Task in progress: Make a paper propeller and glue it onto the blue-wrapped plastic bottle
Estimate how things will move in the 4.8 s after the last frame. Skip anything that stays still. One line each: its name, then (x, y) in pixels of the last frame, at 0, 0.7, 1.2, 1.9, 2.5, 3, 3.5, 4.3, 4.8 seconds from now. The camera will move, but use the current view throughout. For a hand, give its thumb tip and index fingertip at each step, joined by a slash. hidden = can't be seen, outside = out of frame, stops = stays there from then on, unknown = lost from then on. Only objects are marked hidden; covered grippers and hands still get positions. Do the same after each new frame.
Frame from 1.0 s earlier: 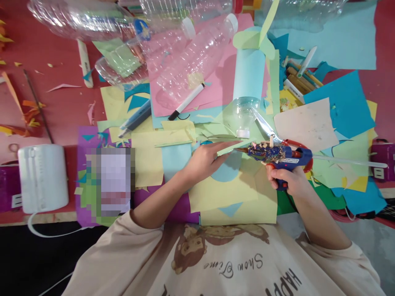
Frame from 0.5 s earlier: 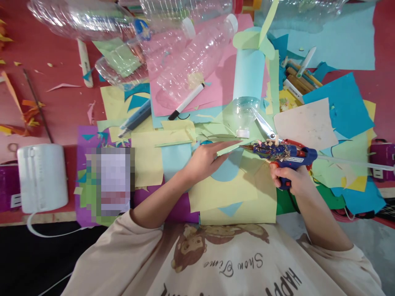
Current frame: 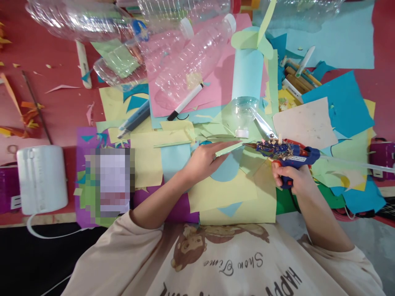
blue hot glue gun: (293, 154) (296, 153) (298, 153) (301, 153) (301, 153) (322, 141) (341, 138) stops
light blue paper cutout: (226, 162) (227, 161) (227, 161) (227, 161) (227, 161) (227, 159) (199, 164) (174, 168) (173, 167)
blue-wrapped plastic bottle: (248, 86) (248, 86) (248, 86) (248, 86) (248, 86) (248, 86) (248, 86) (247, 83) (246, 114)
left hand: (227, 152)/(239, 141) (228, 152)/(238, 141) (227, 151)/(238, 141) (228, 151)/(238, 140) (227, 152)/(238, 141) (229, 149)/(226, 156) (203, 149)/(196, 154) (166, 152)/(169, 153) (168, 152)/(166, 156)
right hand: (272, 169)/(277, 171) (275, 168)/(279, 170) (279, 167)/(283, 168) (281, 165)/(286, 168) (283, 165)/(287, 168) (310, 151)/(304, 150) (337, 142)/(342, 154) (252, 137)/(247, 130) (256, 169)/(255, 161)

